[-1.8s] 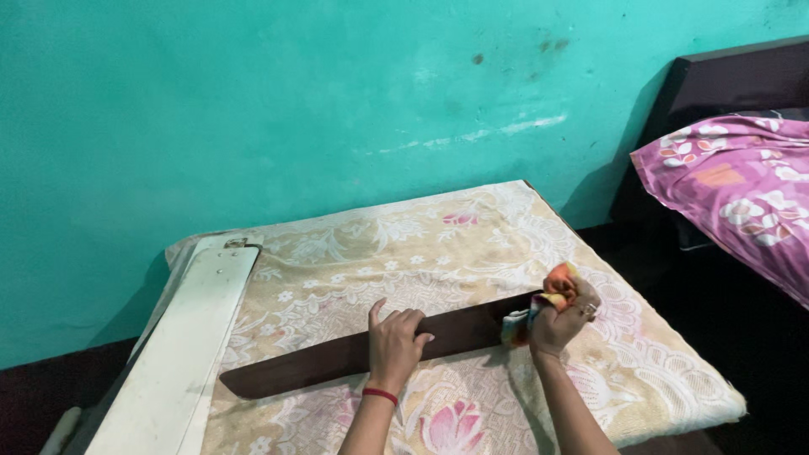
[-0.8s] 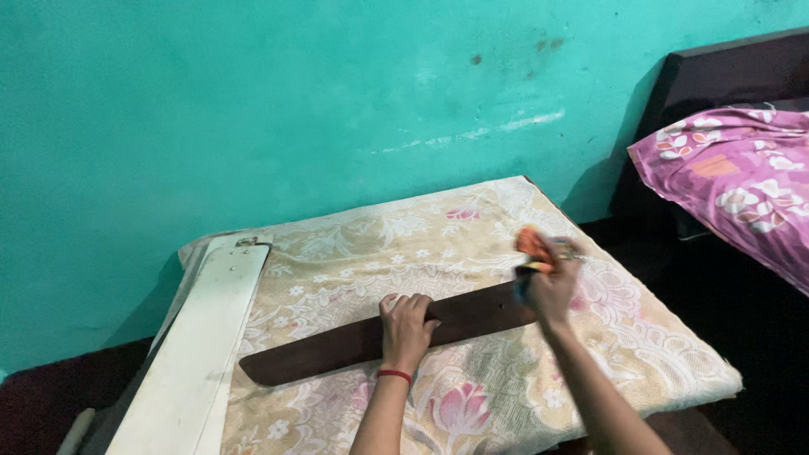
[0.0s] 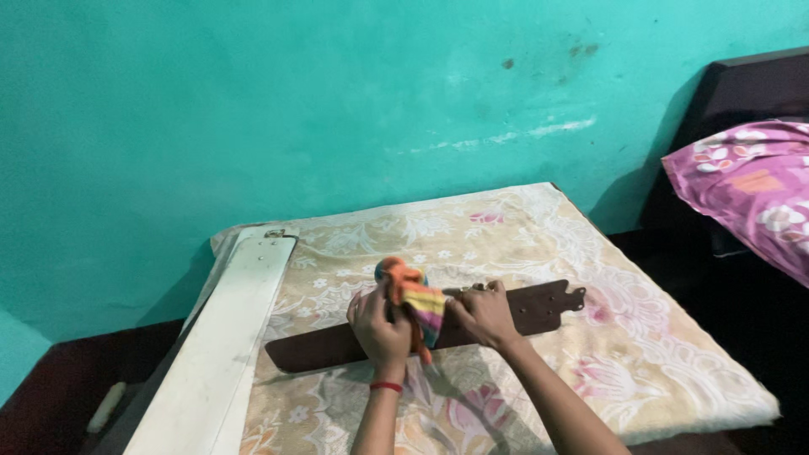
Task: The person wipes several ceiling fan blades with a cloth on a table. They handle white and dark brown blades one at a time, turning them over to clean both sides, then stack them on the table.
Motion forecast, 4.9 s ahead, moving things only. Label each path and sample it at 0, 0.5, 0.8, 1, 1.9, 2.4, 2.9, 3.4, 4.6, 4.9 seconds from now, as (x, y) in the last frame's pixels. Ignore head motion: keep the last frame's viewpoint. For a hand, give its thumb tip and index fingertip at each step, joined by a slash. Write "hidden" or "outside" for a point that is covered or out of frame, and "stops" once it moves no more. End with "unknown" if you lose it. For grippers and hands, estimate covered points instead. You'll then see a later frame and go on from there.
dark brown fan blade: (427, 326) (437, 330) (438, 328) (437, 326) (408, 359) stops
multicolored cleaning cloth: (412, 297) (420, 320) (363, 332) (309, 341) (417, 296) (487, 302) (463, 328) (451, 313) (503, 311) (515, 321)
left hand: (395, 299)/(389, 280) (422, 313)/(411, 296) (356, 323)/(349, 315) (297, 340)/(297, 334) (413, 308)/(418, 299) (468, 330)/(456, 309) (429, 300)/(438, 276) (447, 322)/(433, 293) (466, 336)/(452, 314) (464, 334)/(452, 315)
right hand: (454, 301)/(447, 293) (456, 315)/(459, 309) (455, 315)/(460, 306) (450, 312)/(458, 302) (421, 321)/(425, 280) (491, 305)/(505, 270) (459, 329)/(461, 297) (463, 308)/(456, 293) (503, 314)/(502, 295) (510, 322)/(514, 308)

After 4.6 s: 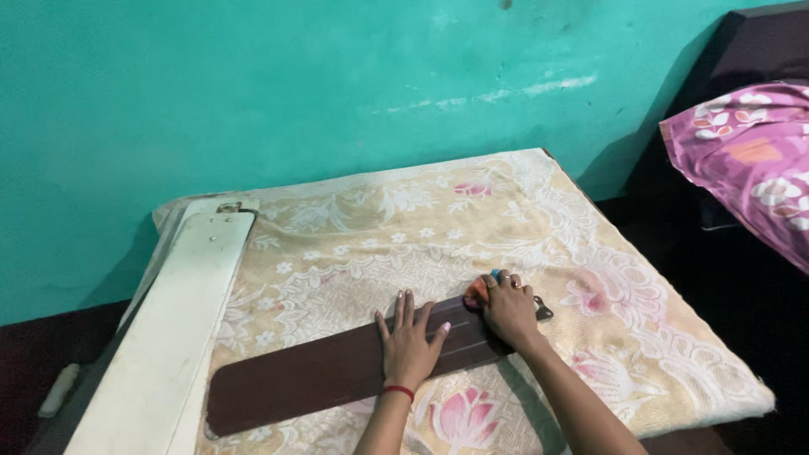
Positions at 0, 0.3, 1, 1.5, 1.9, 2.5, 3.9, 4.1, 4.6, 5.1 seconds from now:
multicolored cleaning cloth: (487, 293) (499, 304) (536, 310) (534, 303) (541, 314) (486, 311) (443, 311) (439, 335) (434, 335) (424, 333)
left hand: (446, 326)/(430, 300) (444, 324)/(431, 301) (444, 323)/(429, 300) (445, 323)/(430, 300) (445, 324)/(431, 301) (444, 325)/(431, 303) (419, 309)/(412, 294) (416, 311)/(418, 297) (401, 307)/(385, 280) (381, 306)/(398, 283)
right hand: (486, 298)/(486, 276) (494, 306)/(499, 290) (531, 320)/(536, 299) (532, 314)/(536, 293) (537, 323)/(532, 302) (488, 324)/(486, 294) (439, 327)/(437, 299) (439, 360)/(433, 328) (427, 362)/(421, 326) (413, 351)/(413, 324)

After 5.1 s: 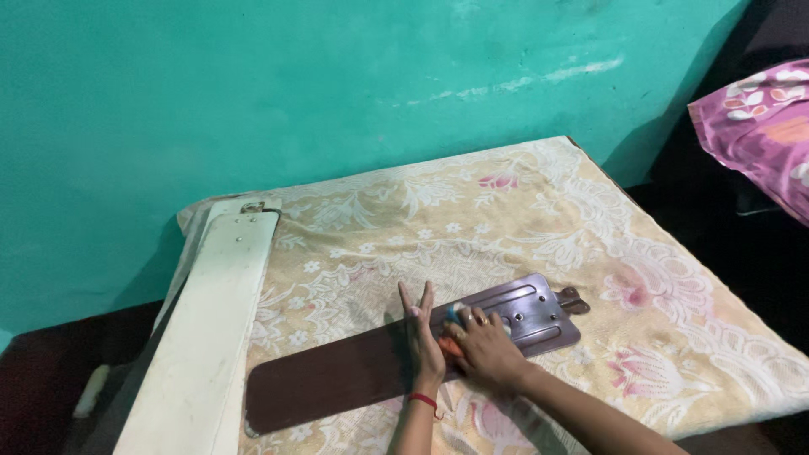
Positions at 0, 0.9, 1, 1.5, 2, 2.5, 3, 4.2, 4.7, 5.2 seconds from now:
multicolored cleaning cloth: (459, 332) (408, 320) (414, 336) (406, 347) (392, 357) (387, 362) (375, 354) (331, 386) (305, 400) (288, 405)
left hand: (415, 307)/(430, 282) (376, 336)/(362, 313) (378, 336)/(363, 315) (374, 339)/(352, 316) (364, 333)/(343, 311) (347, 334)/(336, 308) (316, 361)/(301, 337) (274, 382)/(251, 355) (213, 405)/(222, 365) (211, 410)/(211, 372)
right hand: (448, 351)/(446, 323) (405, 335)/(406, 306) (402, 352)/(405, 320) (399, 366)/(399, 337) (386, 386)/(382, 342) (382, 389)/(376, 348) (363, 375)/(367, 339) (320, 415)/(323, 372) (297, 434)/(293, 398) (277, 434)/(275, 398)

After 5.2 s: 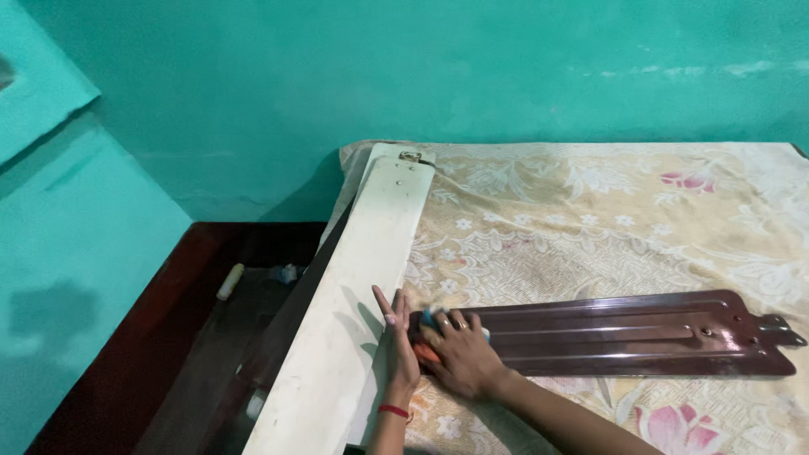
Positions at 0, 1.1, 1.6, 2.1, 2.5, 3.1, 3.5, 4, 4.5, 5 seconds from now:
dark brown fan blade: (599, 336) (599, 336) (599, 336) (599, 336) (599, 336) (596, 340) (583, 307) (620, 322) stops
multicolored cleaning cloth: (435, 337) (475, 323) (630, 308) (795, 316) (639, 312) (617, 313) (648, 292) (679, 296) (635, 301) (714, 304)
left hand: (387, 318)/(374, 287) (446, 312)/(422, 288) (449, 320)/(418, 292) (530, 350)/(498, 293) (553, 365)/(540, 281) (565, 347)/(553, 285) (545, 297)/(565, 281) (573, 312)/(562, 283) (569, 311)/(558, 286) (568, 314)/(555, 287)
right hand: (425, 359)/(421, 327) (465, 346)/(460, 317) (612, 328)/(617, 298) (760, 313)/(772, 302) (628, 329)/(622, 289) (623, 324)/(610, 283) (651, 303)/(640, 285) (643, 311)/(671, 278) (617, 313)/(617, 288) (678, 311)/(693, 288)

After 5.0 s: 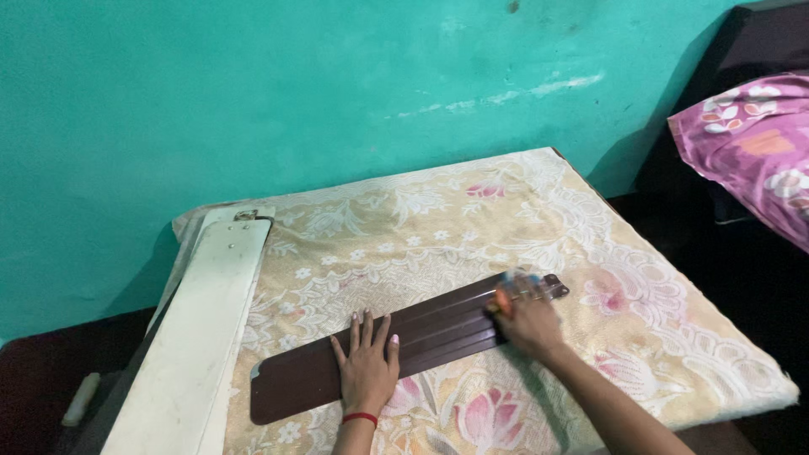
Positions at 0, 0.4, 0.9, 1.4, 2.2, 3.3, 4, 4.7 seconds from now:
multicolored cleaning cloth: (513, 292) (490, 301) (436, 316) (413, 329) (380, 345) (328, 378) (289, 384) (472, 301)
left hand: (395, 338)/(385, 314) (395, 337)/(385, 313) (392, 334)/(377, 310) (392, 334)/(372, 310) (307, 339)/(282, 314) (195, 394)/(210, 368) (212, 386)/(221, 353) (328, 365)/(301, 337)
right hand: (487, 306)/(500, 281) (464, 316)/(478, 285) (418, 340)/(423, 303) (399, 360)/(393, 319) (374, 382)/(364, 342) (317, 415)/(303, 378) (273, 419)/(268, 375) (458, 321)/(459, 285)

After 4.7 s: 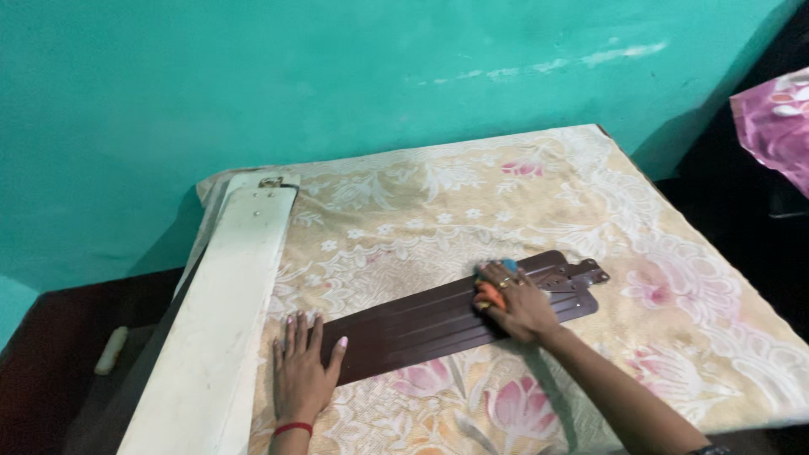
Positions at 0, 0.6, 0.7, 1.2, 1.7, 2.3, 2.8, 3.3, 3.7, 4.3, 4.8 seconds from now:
dark brown fan blade: (445, 320) (445, 320) (445, 320) (445, 320) (457, 320) (486, 308) (460, 283) (409, 241) (347, 240) (322, 241) (394, 285)
multicolored cleaning cloth: (494, 286) (503, 282) (456, 294) (391, 343) (529, 283) (432, 305) (572, 219) (401, 334) (379, 355) (395, 348) (384, 261)
left hand: (344, 342)/(316, 312) (343, 334)/(321, 309) (343, 335)/(322, 309) (357, 343)/(321, 311) (401, 364)/(374, 287) (408, 315)/(395, 302) (409, 309)/(381, 295) (382, 282)/(352, 278) (341, 278)/(312, 286) (329, 277)/(309, 278) (366, 304)/(351, 293)
right hand: (479, 305)/(481, 268) (470, 278)/(506, 259) (428, 296)/(460, 269) (381, 390)/(375, 333) (517, 302)/(525, 271) (432, 326)/(418, 288) (565, 213)/(565, 199) (389, 328)/(396, 304) (363, 351)/(379, 317) (397, 320)/(392, 325) (383, 288)/(384, 243)

